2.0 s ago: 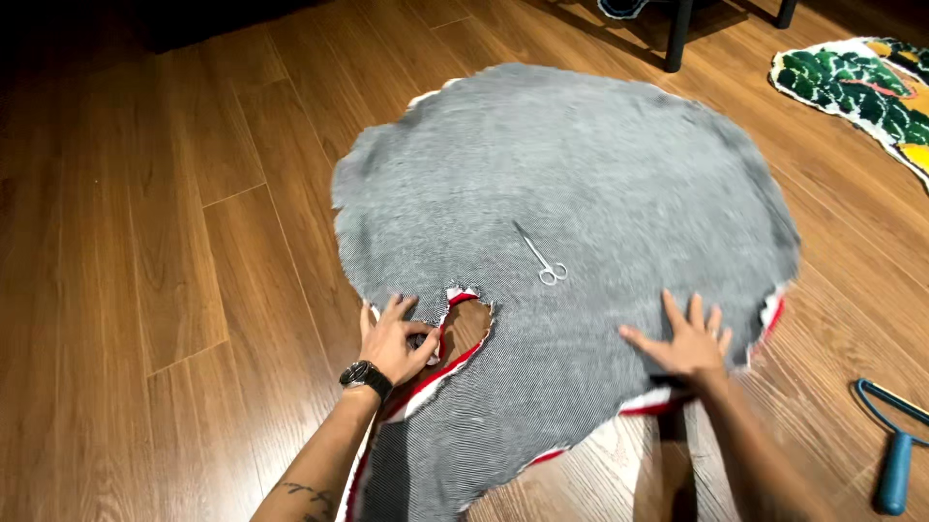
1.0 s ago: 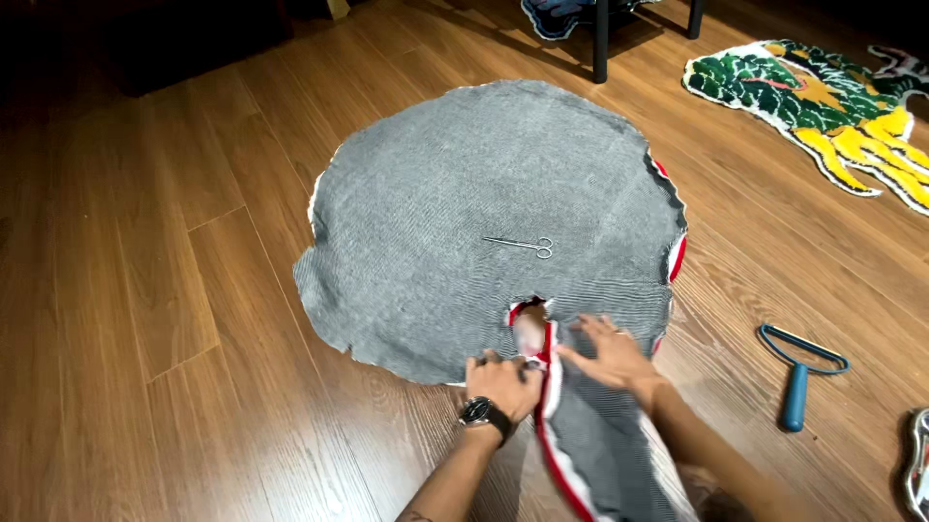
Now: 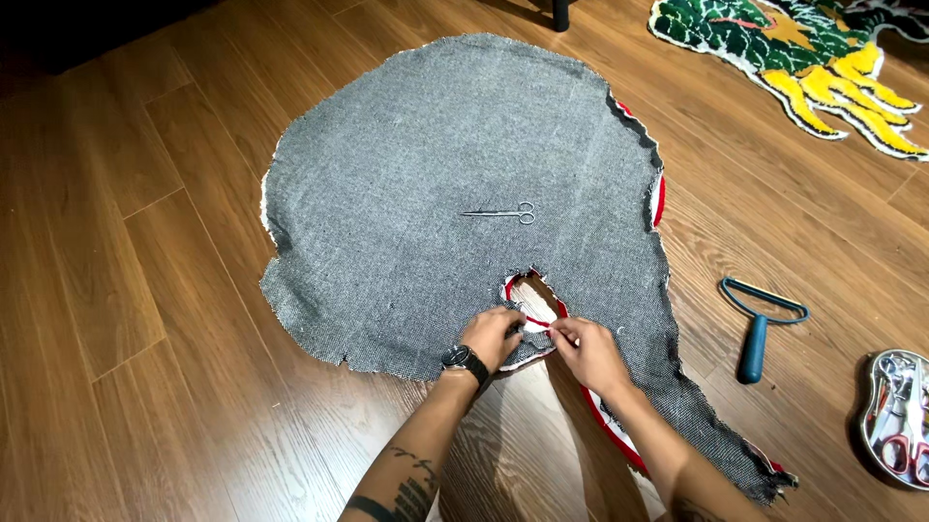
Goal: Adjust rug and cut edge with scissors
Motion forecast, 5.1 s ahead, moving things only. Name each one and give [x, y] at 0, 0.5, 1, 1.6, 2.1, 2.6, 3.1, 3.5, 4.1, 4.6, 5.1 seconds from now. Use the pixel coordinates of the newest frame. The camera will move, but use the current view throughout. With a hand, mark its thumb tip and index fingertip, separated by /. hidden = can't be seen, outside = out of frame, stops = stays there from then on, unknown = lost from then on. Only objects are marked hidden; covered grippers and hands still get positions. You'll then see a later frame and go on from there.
left hand: [517, 335]/[524, 321] [527, 326]/[529, 319] [523, 337]/[513, 320] [531, 346]/[528, 344] [531, 344]/[532, 341] [531, 342]/[538, 333] [523, 326]/[530, 317] [524, 340]/[525, 335] [530, 331]/[527, 328] [528, 348]/[540, 336] [529, 350]/[541, 336]

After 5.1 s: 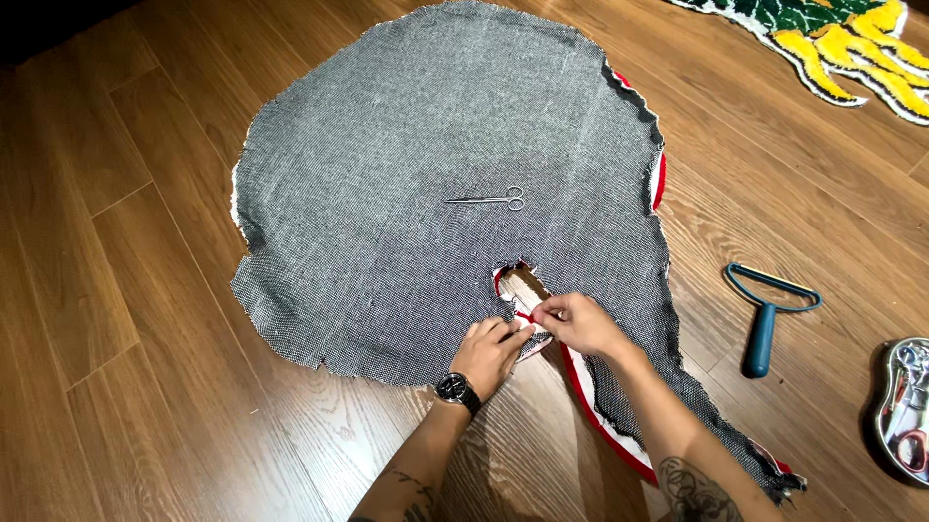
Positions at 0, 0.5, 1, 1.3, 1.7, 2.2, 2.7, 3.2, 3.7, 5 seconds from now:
right hand: [538, 320]/[531, 317] [526, 322]/[515, 306] [535, 325]/[511, 313] [559, 328]/[537, 314] [560, 365]/[545, 349] [553, 362]/[543, 338] [547, 335]/[546, 337] [549, 351]/[544, 342] [545, 336]/[543, 339] [550, 335]/[546, 331]

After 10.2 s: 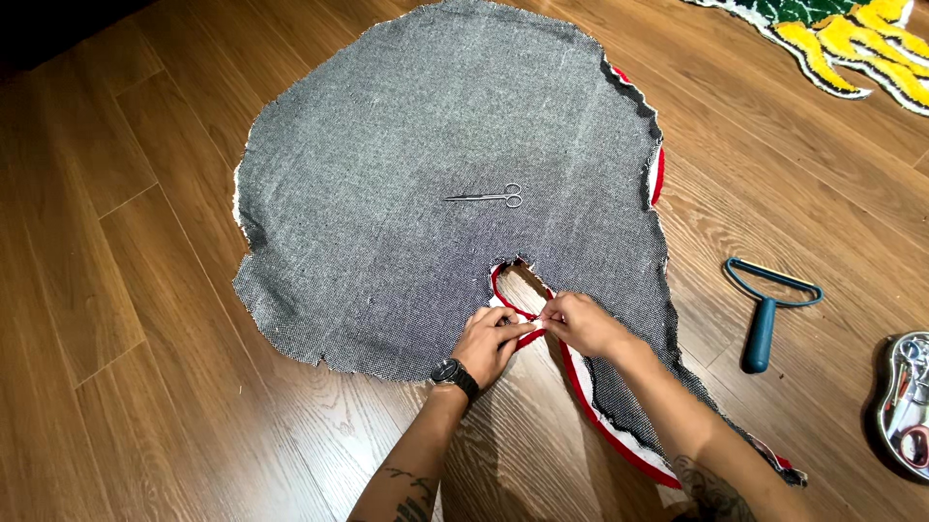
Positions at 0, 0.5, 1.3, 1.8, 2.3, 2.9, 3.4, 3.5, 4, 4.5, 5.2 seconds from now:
left hand: [518, 339]/[534, 328] [517, 337]/[534, 328] [518, 333]/[522, 330] [512, 331]/[510, 320] [512, 344]/[505, 338] [513, 342]/[507, 343] [502, 336]/[506, 341] [501, 335]/[504, 340] [502, 364]/[494, 350] [486, 345]/[491, 346] [484, 347]/[485, 345]
right hand: [547, 327]/[548, 324] [554, 337]/[550, 322] [531, 338]/[529, 336] [527, 335]/[528, 340] [528, 331]/[528, 336] [526, 334]/[522, 334] [522, 338]/[518, 333] [519, 339]/[518, 336] [518, 346]/[517, 345] [510, 345]/[509, 340] [508, 350]/[506, 346]

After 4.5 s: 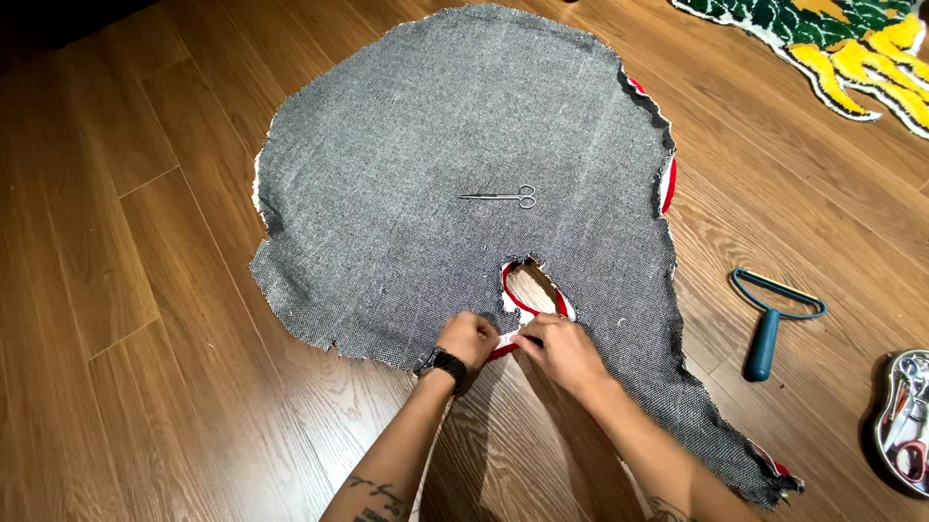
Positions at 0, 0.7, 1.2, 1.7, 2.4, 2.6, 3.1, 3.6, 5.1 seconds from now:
left hand: [496, 341]/[500, 343] [494, 342]/[495, 341] [504, 349]/[491, 347] [480, 347]/[481, 344] [474, 351]/[492, 347] [477, 352]/[500, 345] [482, 345]/[511, 336] [484, 346]/[486, 334] [455, 344]/[451, 340]
right hand: [520, 342]/[520, 338] [518, 347]/[516, 343] [512, 348]/[513, 348] [503, 350]/[513, 351] [508, 355]/[515, 350] [518, 368]/[514, 349] [508, 381]/[512, 336] [486, 387]/[500, 344] [471, 403]/[475, 352]

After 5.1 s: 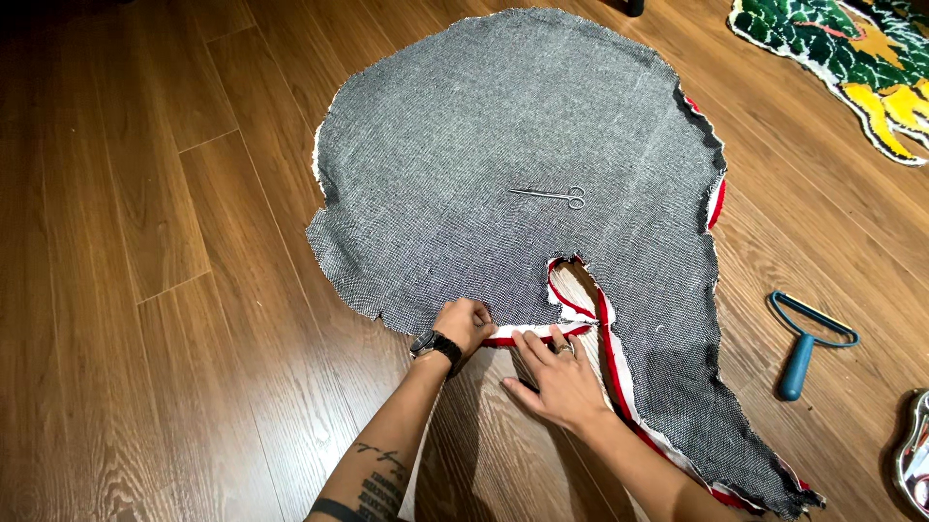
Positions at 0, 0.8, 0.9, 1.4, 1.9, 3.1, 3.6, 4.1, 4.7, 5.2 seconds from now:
left hand: [492, 329]/[488, 325] [484, 332]/[484, 321] [480, 330]/[480, 320] [483, 329]/[479, 318] [481, 329]/[473, 317] [461, 321]/[451, 313] [443, 320]/[443, 314] [448, 318]/[444, 307] [443, 321]/[439, 315] [455, 364]/[452, 321]
right hand: [507, 385]/[514, 338] [496, 382]/[505, 332] [495, 383]/[501, 332] [493, 382]/[501, 339] [483, 384]/[496, 334] [465, 387]/[479, 336] [457, 383]/[468, 330] [456, 384]/[462, 329] stops

